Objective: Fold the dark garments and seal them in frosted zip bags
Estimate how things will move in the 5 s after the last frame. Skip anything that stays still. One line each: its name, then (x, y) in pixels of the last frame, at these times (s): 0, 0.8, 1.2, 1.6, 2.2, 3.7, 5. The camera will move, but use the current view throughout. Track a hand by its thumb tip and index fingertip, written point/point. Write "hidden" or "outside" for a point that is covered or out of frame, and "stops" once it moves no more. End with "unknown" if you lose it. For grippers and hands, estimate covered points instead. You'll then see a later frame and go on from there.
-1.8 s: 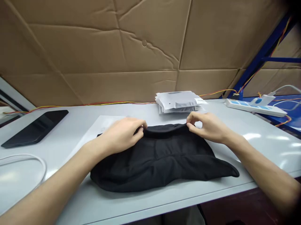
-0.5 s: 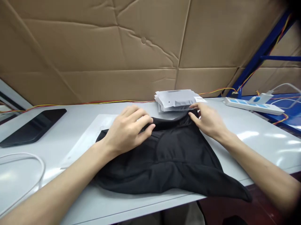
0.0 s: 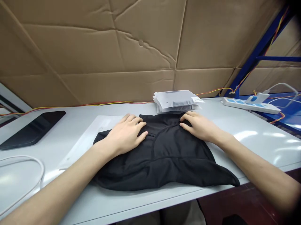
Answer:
black garment: (162, 154) (161, 158) (160, 158) (157, 162) (155, 160) (159, 135) (155, 131)
left hand: (147, 132)/(146, 125) (145, 125)/(140, 128) (139, 121)/(141, 121) (134, 123)/(136, 120) (144, 125)/(145, 125) (127, 143)/(131, 137) (136, 127)/(134, 128)
right hand: (182, 123)/(181, 123) (183, 118)/(182, 121) (183, 118)/(182, 118) (186, 119)/(187, 119) (184, 120)/(188, 128) (204, 128)/(197, 126) (178, 121)/(176, 123)

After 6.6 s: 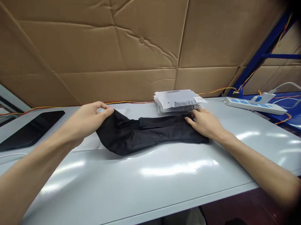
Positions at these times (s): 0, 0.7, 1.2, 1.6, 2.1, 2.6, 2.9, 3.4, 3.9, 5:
black garment: (153, 132) (171, 131) (170, 130) (169, 131) (173, 131) (171, 131) (171, 132) (172, 131) (160, 133) (163, 144)
left hand: (112, 111)/(111, 114) (154, 118)/(154, 121) (152, 110)/(154, 112) (150, 112)/(150, 113) (158, 135)/(154, 121) (146, 135)/(145, 122) (140, 141)/(143, 122) (144, 142)/(144, 122) (150, 134)/(149, 116) (153, 133)/(148, 125)
right hand: (186, 117)/(191, 119) (187, 115)/(190, 112) (186, 115)/(189, 113) (185, 115)/(188, 112) (189, 112)/(185, 110) (189, 114)/(185, 111) (190, 117)/(185, 111) (190, 112)/(185, 110) (152, 107)/(152, 104) (164, 123)/(163, 117)

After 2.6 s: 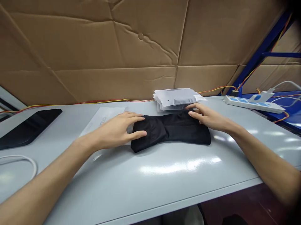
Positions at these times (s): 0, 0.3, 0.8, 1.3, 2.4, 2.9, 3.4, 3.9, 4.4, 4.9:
black garment: (171, 130) (171, 130) (173, 130) (160, 132) (163, 143) (163, 144) (166, 149) (169, 144) (160, 142) (150, 145)
frosted zip bag with logo: (101, 121) (101, 121) (101, 121) (101, 121) (101, 121) (101, 121) (101, 121) (118, 121) (124, 122) (128, 124)
left hand: (146, 133)/(145, 120) (140, 139)/(143, 120) (144, 141)/(144, 121) (150, 133)/(149, 115) (153, 132)/(148, 123) (149, 128)/(152, 129) (146, 118)/(147, 123) (131, 125)/(137, 122) (142, 125)/(143, 126) (143, 119)/(142, 124)
right hand: (190, 112)/(185, 110) (190, 115)/(185, 110) (190, 110)/(186, 108) (152, 105)/(152, 102) (164, 121)/(163, 116) (163, 121)/(159, 121) (162, 130)/(160, 129) (168, 129)/(166, 128) (164, 125)/(157, 125) (152, 131)/(152, 137)

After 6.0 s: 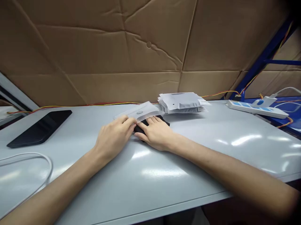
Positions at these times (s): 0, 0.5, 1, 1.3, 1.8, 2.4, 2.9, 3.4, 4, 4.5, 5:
black garment: (148, 125) (146, 129) (145, 130) (145, 133) (147, 131) (145, 130) (152, 132) hidden hidden hidden hidden
frosted zip bag with logo: (140, 114) (141, 115) (140, 117) (141, 121) (144, 121) (143, 123) (143, 124) (143, 124) (140, 124) (146, 124) (151, 131)
left hand: (133, 124)/(134, 125) (134, 130)/(130, 127) (136, 134)/(129, 128) (132, 133)/(129, 128) (138, 138)/(142, 127) (129, 135)/(142, 124) (143, 140)/(144, 138) (137, 136)/(140, 138) (139, 138)/(141, 142) (141, 143)/(145, 148) (145, 153)/(149, 162)
right hand: (134, 134)/(136, 122) (153, 134)/(153, 119) (152, 135)/(154, 116) (151, 133)/(154, 118) (160, 125)/(157, 119) (162, 126)/(151, 123) (151, 140)/(140, 128) (144, 138)/(147, 135) (152, 132)/(154, 137) (168, 122)/(168, 126) (172, 120)/(171, 124)

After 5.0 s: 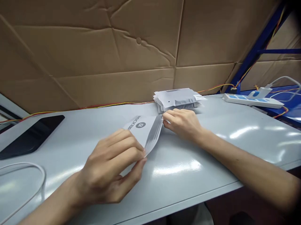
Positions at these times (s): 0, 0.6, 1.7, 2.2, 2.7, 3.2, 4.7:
frosted zip bag with logo: (141, 132) (139, 150) (101, 114) (97, 114) stops
frosted zip bag with white label: (178, 97) (178, 97) (178, 98) (160, 104) (146, 122) (145, 148) (149, 152)
navy blue garment: hidden hidden (178, 97) (159, 102) (147, 120) (148, 148) (153, 149)
left hand: (139, 155)/(143, 164) (146, 157)/(151, 151) (114, 112)/(108, 110) (132, 114)/(130, 106) (144, 127)/(143, 126) (154, 141)/(142, 138) (164, 159)/(165, 130)
right hand: (168, 118)/(167, 122) (164, 121)/(164, 124) (198, 98)/(196, 93) (176, 112)/(170, 103) (161, 127)/(157, 125) (166, 122)/(170, 124) (171, 117)/(177, 126)

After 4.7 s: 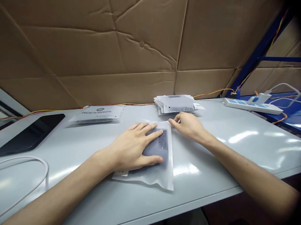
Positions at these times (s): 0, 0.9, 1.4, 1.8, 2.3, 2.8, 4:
frosted zip bag with white label: (147, 154) (147, 150) (143, 142) (145, 150) (146, 150) (147, 149) (134, 143)
navy blue garment: (151, 151) (151, 150) (145, 142) (148, 153) (149, 153) (151, 152) (171, 127)
left hand: (163, 162)/(164, 132) (161, 149)/(160, 131) (151, 134)/(148, 125) (156, 144)/(158, 129) (159, 142)/(159, 126) (160, 141)/(159, 125) (148, 139)/(152, 127)
right hand: (170, 119)/(176, 129) (164, 129)/(169, 135) (166, 147)/(173, 149) (165, 132)/(164, 133) (161, 130)/(163, 134) (157, 137)/(160, 137) (161, 129)/(171, 125)

